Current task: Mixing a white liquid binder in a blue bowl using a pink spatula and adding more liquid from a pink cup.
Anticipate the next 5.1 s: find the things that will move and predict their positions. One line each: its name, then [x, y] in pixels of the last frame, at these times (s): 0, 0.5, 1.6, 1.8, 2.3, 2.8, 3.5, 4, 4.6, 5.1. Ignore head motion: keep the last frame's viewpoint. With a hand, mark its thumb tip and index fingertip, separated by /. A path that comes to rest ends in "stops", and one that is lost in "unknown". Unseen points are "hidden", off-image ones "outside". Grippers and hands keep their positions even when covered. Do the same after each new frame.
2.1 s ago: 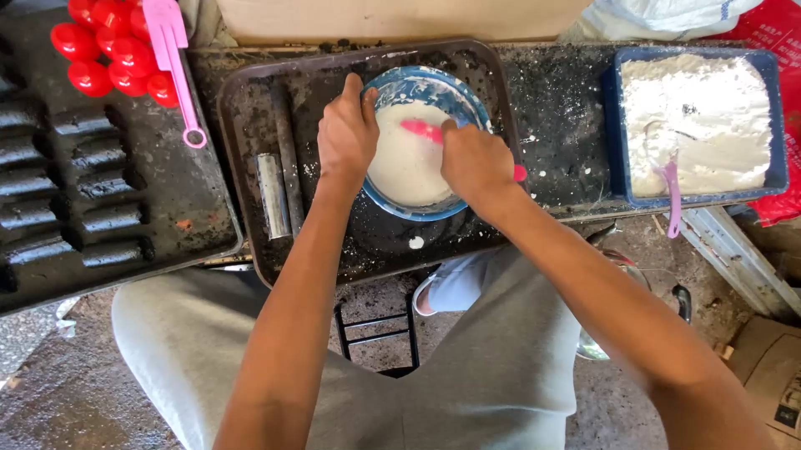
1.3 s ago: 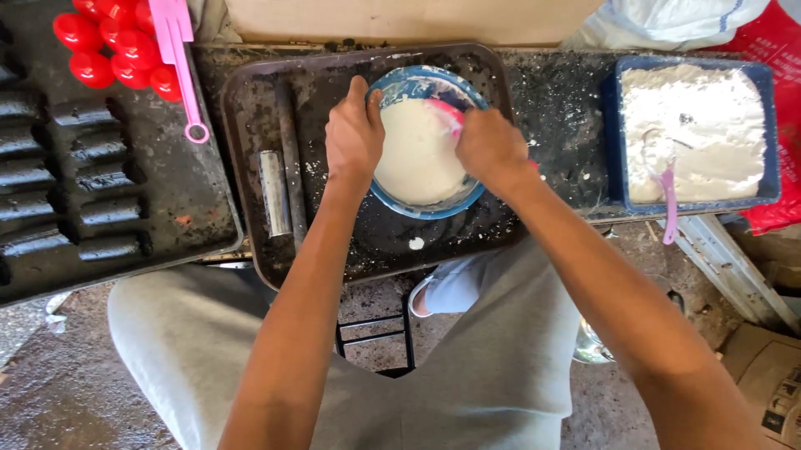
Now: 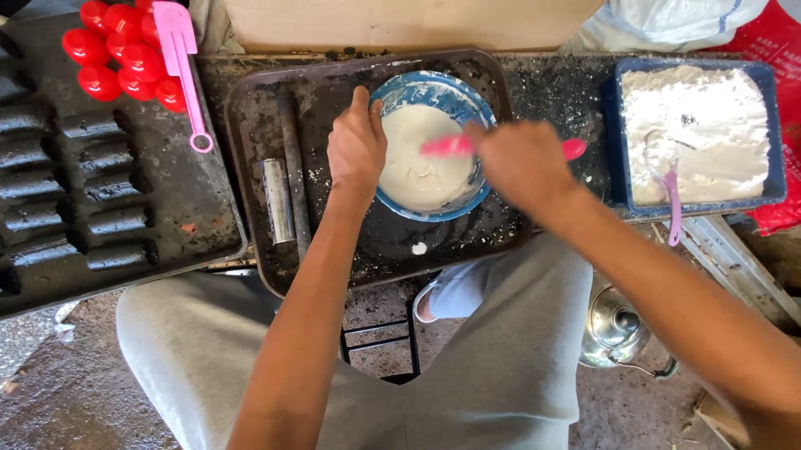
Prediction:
blue plastic bowl: [429, 146] [429, 145] [430, 147] [431, 153] [426, 160] [425, 166] [426, 169] [429, 168] stops
bright pink spoon spatula: [471, 145] [427, 189] [463, 170] [455, 178] [475, 114] [470, 149] [453, 186] [435, 202] [433, 192] [434, 181]
left hand: [376, 104]/[370, 115] [373, 103]/[367, 114] [374, 104]/[369, 110] [380, 106]/[373, 109] [370, 130]/[363, 136] [362, 141]/[366, 155] stops
right hand: [498, 144]/[486, 138] [454, 203]/[443, 193] [483, 176]/[487, 179] [444, 188]/[445, 185] [475, 125]/[466, 118] [487, 159]/[498, 161] [457, 197]/[473, 193] [425, 209]/[431, 221] [420, 205]/[425, 212] [448, 188]/[429, 180]

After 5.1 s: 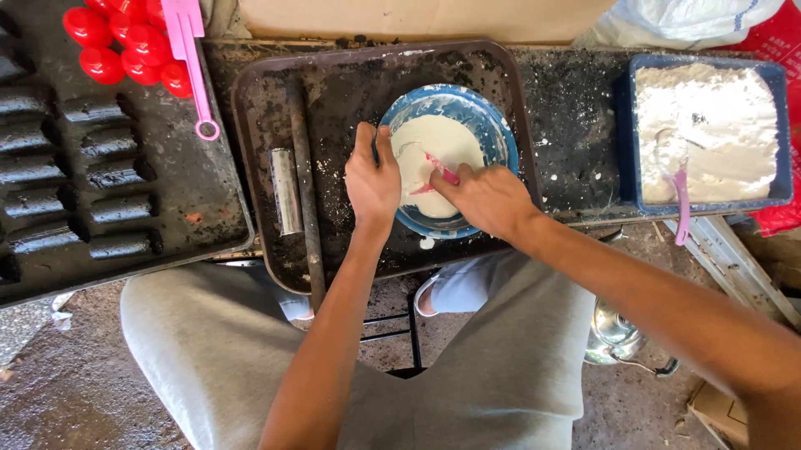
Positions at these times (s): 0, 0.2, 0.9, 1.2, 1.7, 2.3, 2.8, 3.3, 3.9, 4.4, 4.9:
bright pink spoon spatula: [448, 179] [441, 175] [468, 160] [494, 182] [508, 188] [512, 164] [546, 145] [471, 168] [451, 181] [493, 135] [464, 144]
left hand: [379, 132]/[385, 151] [380, 129]/[387, 151] [386, 133]/[389, 153] [385, 134]/[387, 155] [389, 134]/[390, 154] [390, 134]/[390, 154] [392, 136]/[387, 149] [390, 137]/[390, 149] [394, 133]/[391, 149] [399, 126]/[394, 145] [399, 122]/[393, 124]
right hand: [462, 186]/[442, 178] [453, 189]/[442, 183] [474, 160]/[473, 184] [496, 181]/[497, 222] [519, 197]/[517, 216] [532, 172]/[534, 172] [558, 154]/[567, 144] [491, 195]/[484, 185] [459, 196]/[462, 201] [520, 142]/[506, 137] [463, 150]/[474, 154]

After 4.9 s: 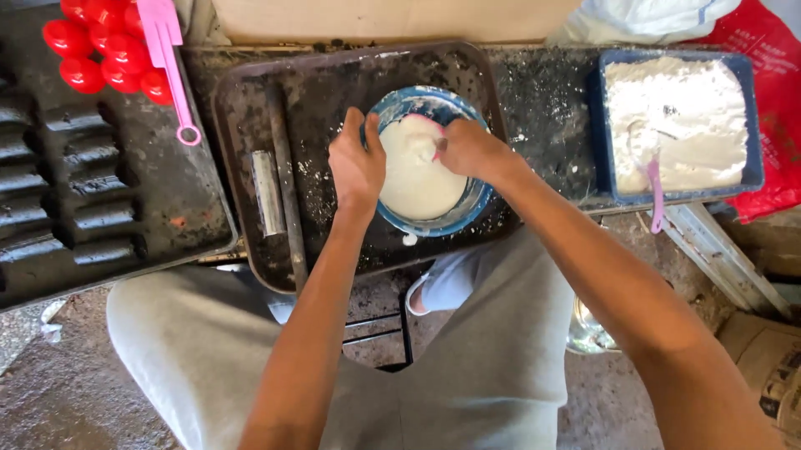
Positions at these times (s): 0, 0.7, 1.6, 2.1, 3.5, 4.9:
bright pink spoon spatula: [441, 140] [467, 153] [451, 194] [460, 117] [449, 135] [442, 170]
right hand: [439, 145]/[451, 149] [495, 164]/[488, 162] [476, 207]/[468, 196] [473, 134]/[476, 134] [450, 158]/[463, 164] [450, 178]/[458, 182]

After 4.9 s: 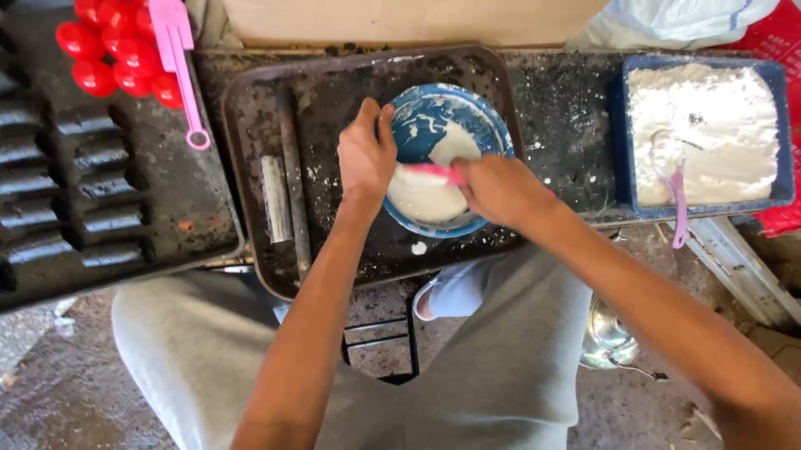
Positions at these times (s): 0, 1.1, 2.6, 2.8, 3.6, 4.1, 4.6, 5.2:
bright pink spoon spatula: [454, 176] [476, 166] [513, 164] [526, 146] [469, 111] [433, 168] [481, 168] [502, 98]
left hand: [382, 110]/[383, 131] [387, 112]/[383, 130] [383, 111]/[376, 126] [379, 128]/[374, 139] [372, 129]/[372, 114] [371, 117]/[372, 105] [372, 112]/[372, 97] [377, 115]/[375, 97]
right hand: [463, 185]/[472, 189] [474, 183]/[494, 191] [530, 172]/[527, 168] [537, 159]/[535, 152] [482, 139]/[486, 146] [445, 172]/[442, 172] [499, 156]/[480, 159] [544, 94]/[520, 94]

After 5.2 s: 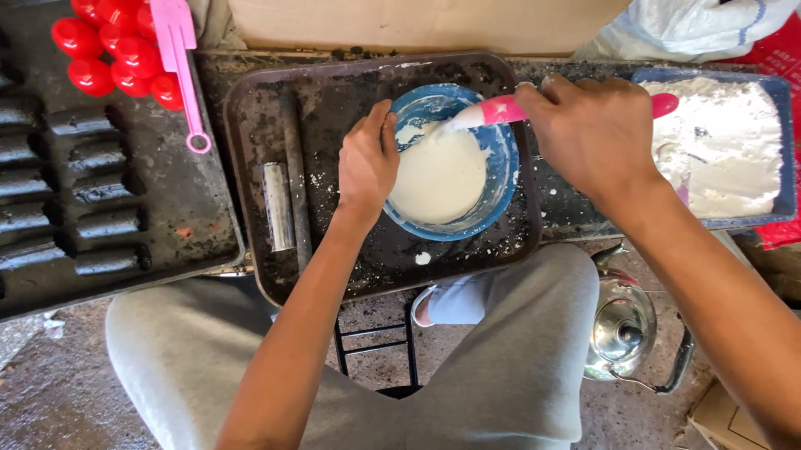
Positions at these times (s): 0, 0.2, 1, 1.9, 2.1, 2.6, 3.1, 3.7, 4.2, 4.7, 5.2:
blue plastic bowl: [447, 162] [447, 161] [456, 160] [472, 173] [457, 171] [459, 166] [459, 164] [411, 153] [401, 161] [416, 165] [429, 168]
bright pink spoon spatula: [517, 108] [547, 104] [479, 149] [456, 155] stops
steel kettle with black handle: [617, 331] [617, 331] [617, 331] [617, 331] [617, 331] [623, 329] [631, 365] outside [674, 320] [655, 302] [672, 297]
left hand: [391, 122]/[388, 103] [388, 121]/[388, 103] [398, 119]/[396, 106] [433, 171]/[414, 135] [428, 177]/[402, 146] [417, 176]/[402, 139] [414, 168]/[391, 133] [347, 155]/[335, 167] [331, 163]/[336, 180] [349, 168]/[356, 182] [367, 169]/[371, 181]
right hand: [567, 108]/[542, 108] [560, 101]/[552, 98] [496, 162]/[497, 157] [672, 262]/[692, 255] [754, 337]/[794, 337] [705, 364]/[704, 380] [702, 402]/[705, 411] outside outside [738, 234]/[746, 153] [697, 203]/[698, 127]

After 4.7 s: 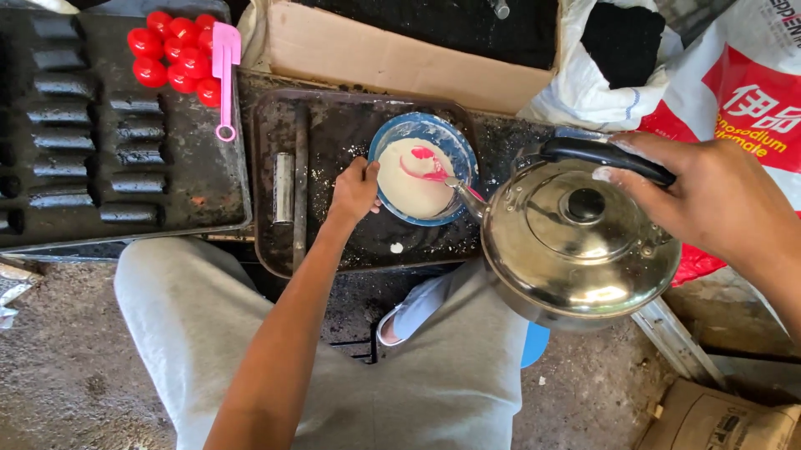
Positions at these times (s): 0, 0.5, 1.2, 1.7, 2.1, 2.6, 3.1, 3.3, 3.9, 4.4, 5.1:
blue plastic bowl: [422, 169] [431, 174] [431, 174] [436, 170] [430, 159] [466, 181] [456, 181] [449, 179] [437, 182] [434, 197] [451, 187]
bright pink spoon spatula: [442, 175] [442, 175] [442, 175] [442, 175] [442, 175] [442, 175] [442, 175] [442, 175] [442, 175] [442, 175] [464, 190]
steel kettle with black handle: [581, 235] [589, 227] [568, 226] [595, 240] [705, 298] [692, 402] [606, 357] [601, 351] [566, 346] stops
left hand: [373, 165]/[375, 178] [385, 169]/[385, 181] [384, 168]/[386, 181] [390, 168]/[390, 177] [380, 163]/[382, 169] [423, 182]/[421, 192] [418, 179]/[411, 190] [410, 178]/[403, 188] [395, 182]/[390, 189] [400, 175]/[392, 162] [419, 146]/[417, 138]
right hand: [616, 179]/[617, 140] [594, 162]/[594, 128] [589, 169]/[588, 154] [677, 203]/[685, 190] outside [755, 426]/[765, 426] [646, 370]/[651, 370] [635, 357]/[635, 365] [615, 348]/[629, 357] [496, 215]/[503, 204] [477, 185]/[490, 197]

